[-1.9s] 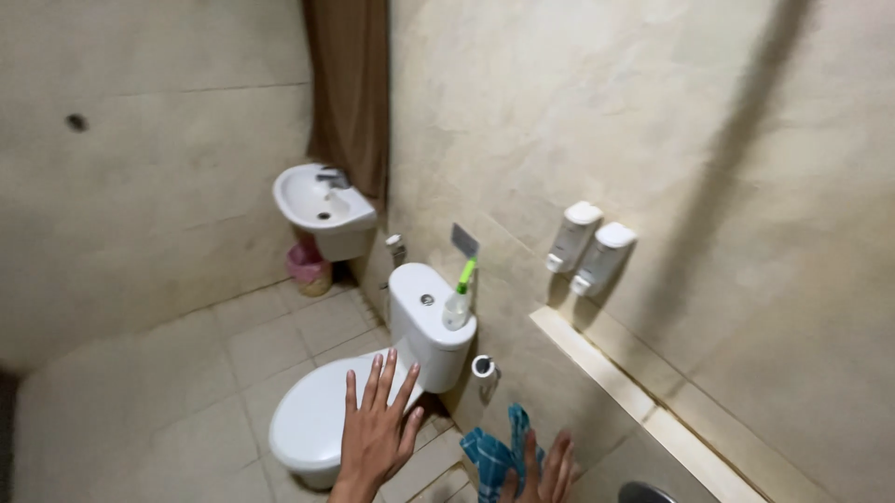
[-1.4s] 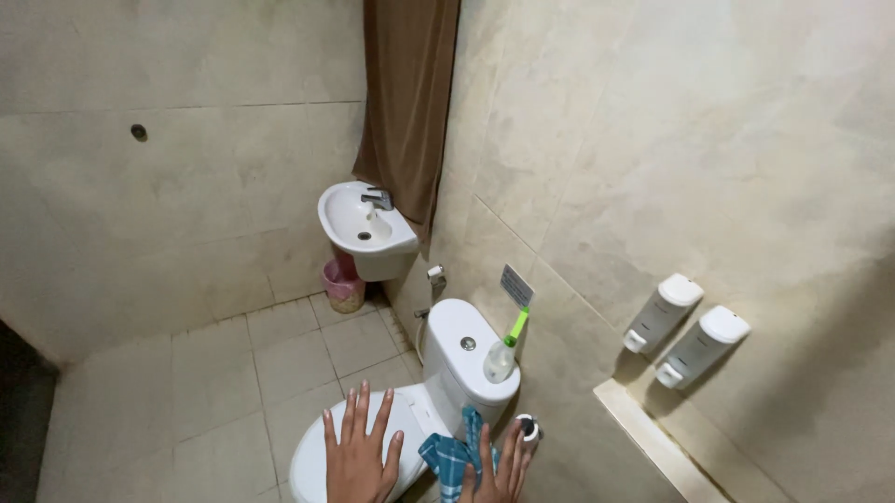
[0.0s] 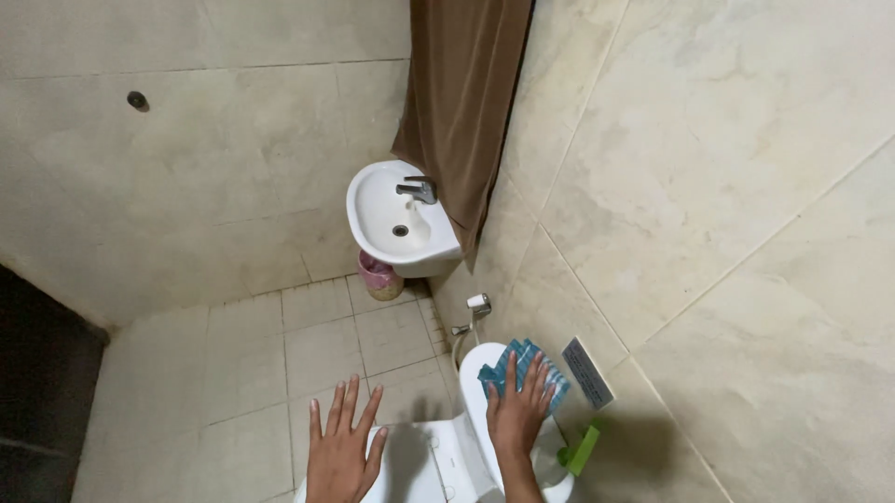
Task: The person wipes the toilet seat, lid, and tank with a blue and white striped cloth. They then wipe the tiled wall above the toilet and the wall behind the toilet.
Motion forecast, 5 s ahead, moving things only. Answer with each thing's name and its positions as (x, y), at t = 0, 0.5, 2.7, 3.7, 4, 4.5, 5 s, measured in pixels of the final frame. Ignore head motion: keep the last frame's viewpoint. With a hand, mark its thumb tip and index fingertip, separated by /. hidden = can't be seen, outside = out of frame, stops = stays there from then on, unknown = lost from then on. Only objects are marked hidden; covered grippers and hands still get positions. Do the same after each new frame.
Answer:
blue and white striped cloth: (523, 376) (509, 397) stops
left hand: (384, 429)/(377, 388) (382, 416)/(378, 374) (381, 428)/(409, 406) (405, 389)/(430, 366) (406, 382)/(418, 354) (423, 374)/(456, 346) (424, 358)/(457, 332)
right hand: (495, 384)/(516, 353) (465, 425)/(491, 393) outside outside outside (447, 491)/(498, 492) (451, 478)/(504, 479)

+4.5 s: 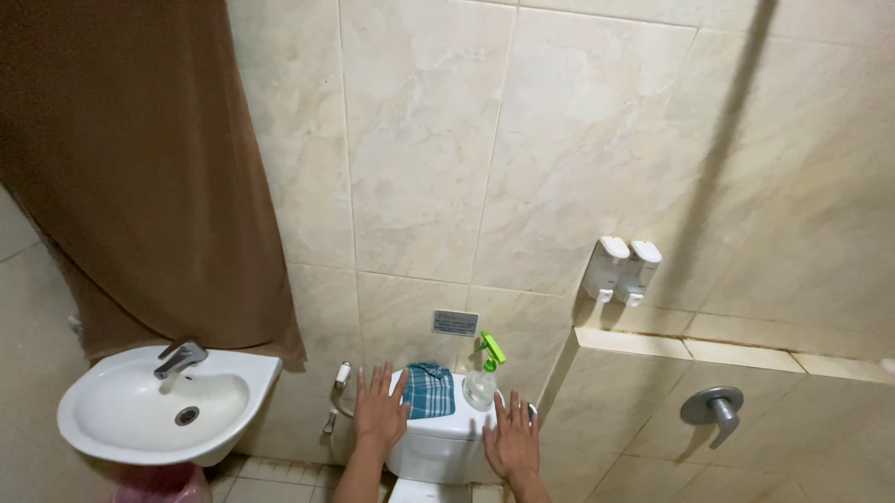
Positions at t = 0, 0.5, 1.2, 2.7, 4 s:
left hand: (406, 404)/(404, 368) (399, 394)/(398, 358) (394, 407)/(391, 369) (424, 402)/(435, 377) (439, 410)/(451, 388)
right hand: (485, 428)/(500, 392) (483, 415)/(498, 380) (488, 430)/(502, 395) (450, 480)/(476, 459) outside

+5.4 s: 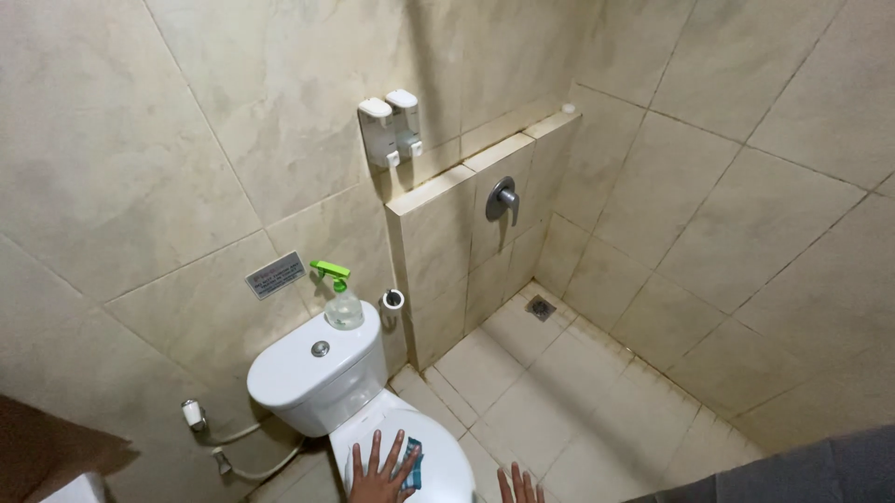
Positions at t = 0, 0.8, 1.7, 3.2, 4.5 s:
blue and white striped cloth: (407, 464) (344, 484) (400, 467) (424, 471) outside
left hand: (416, 491)/(421, 443) outside/(355, 472) outside/(379, 465) (399, 460)/(396, 434) (400, 472)/(401, 444)

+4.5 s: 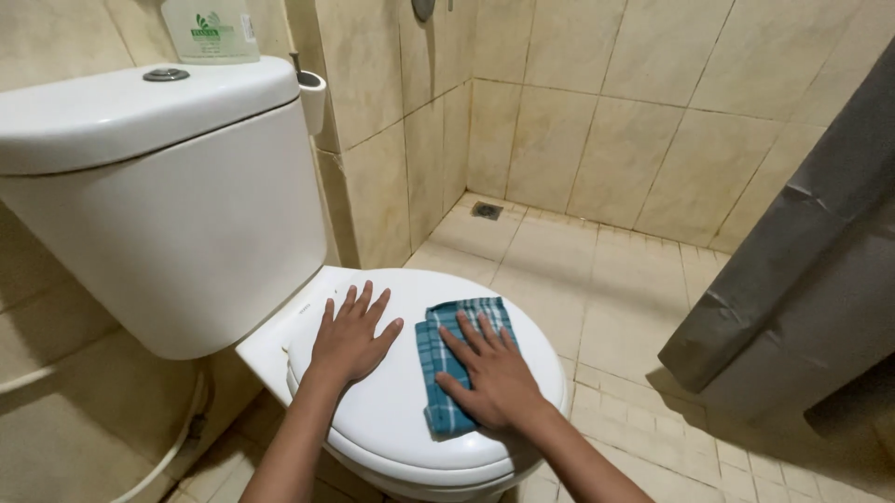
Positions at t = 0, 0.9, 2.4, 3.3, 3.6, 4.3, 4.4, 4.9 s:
blue and white striped cloth: (468, 363) (484, 332) (411, 363) (425, 360) (367, 329) (383, 332) (402, 348) (380, 321)
left hand: (400, 321)/(385, 287) (385, 313)/(377, 288) (445, 367)/(421, 316) (458, 368)/(445, 319) (410, 331)/(387, 296) (421, 338)/(399, 299) (439, 355)/(422, 309) (419, 325)/(394, 291)
right hand: (440, 374)/(445, 323) (452, 347)/(459, 304) (478, 330)/(484, 296) (475, 330)/(481, 296) (475, 331)/(482, 298) (488, 332)/(493, 300) stops

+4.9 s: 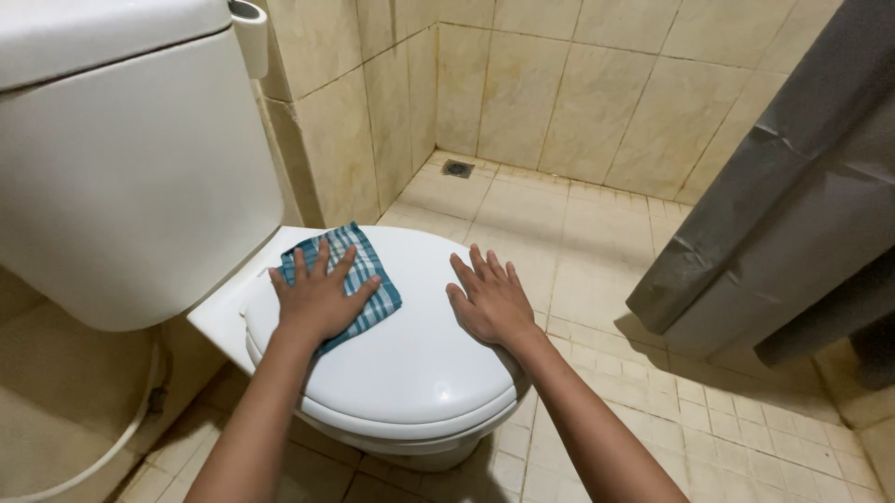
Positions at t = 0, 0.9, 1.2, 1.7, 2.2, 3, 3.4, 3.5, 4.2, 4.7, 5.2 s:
blue and white striped cloth: (340, 284) (341, 295) (342, 300) (324, 287) (321, 288) (341, 300) (332, 296) (311, 291) (333, 300) (329, 296) (339, 298)
left hand: (381, 286)/(353, 251) (380, 296)/(360, 258) (383, 301)/(360, 262) (364, 287)/(339, 253) (362, 287)/(337, 254) (382, 307)/(359, 266) (374, 300)/(352, 261) (354, 291)/(327, 257) (374, 306)/(351, 265) (372, 301)/(349, 261) (385, 303)/(362, 262)

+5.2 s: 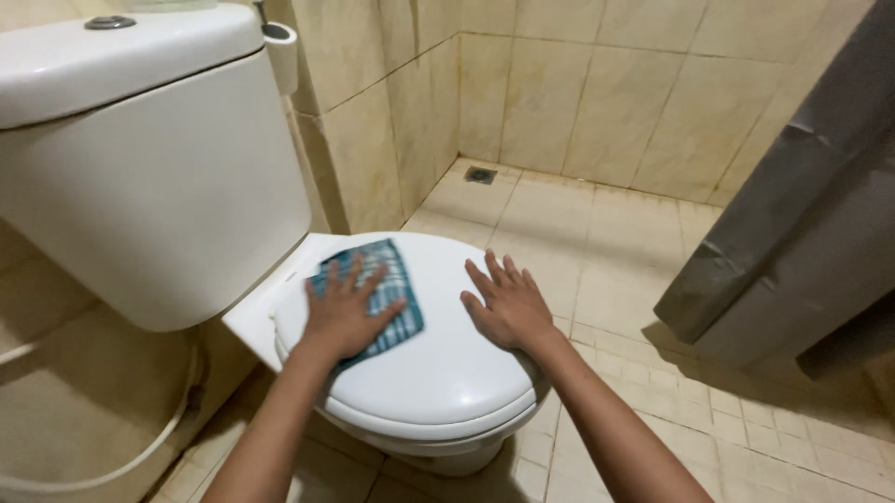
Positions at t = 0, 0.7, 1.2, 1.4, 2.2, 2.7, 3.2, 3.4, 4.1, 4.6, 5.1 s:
blue and white striped cloth: (365, 300) (355, 299) (365, 311) (352, 307) (397, 330) (373, 294) (435, 343) (428, 327) (416, 328) (371, 300) (417, 323)
left hand: (408, 306)/(387, 266) (398, 308)/(378, 268) (402, 322)/(388, 277) (392, 315)/(369, 273) (428, 343)/(413, 291) (407, 300)/(389, 262) (467, 363)/(461, 306) (459, 349)/(453, 296) (447, 343)/(437, 291) (409, 305)/(385, 269) (452, 339)/(436, 287)

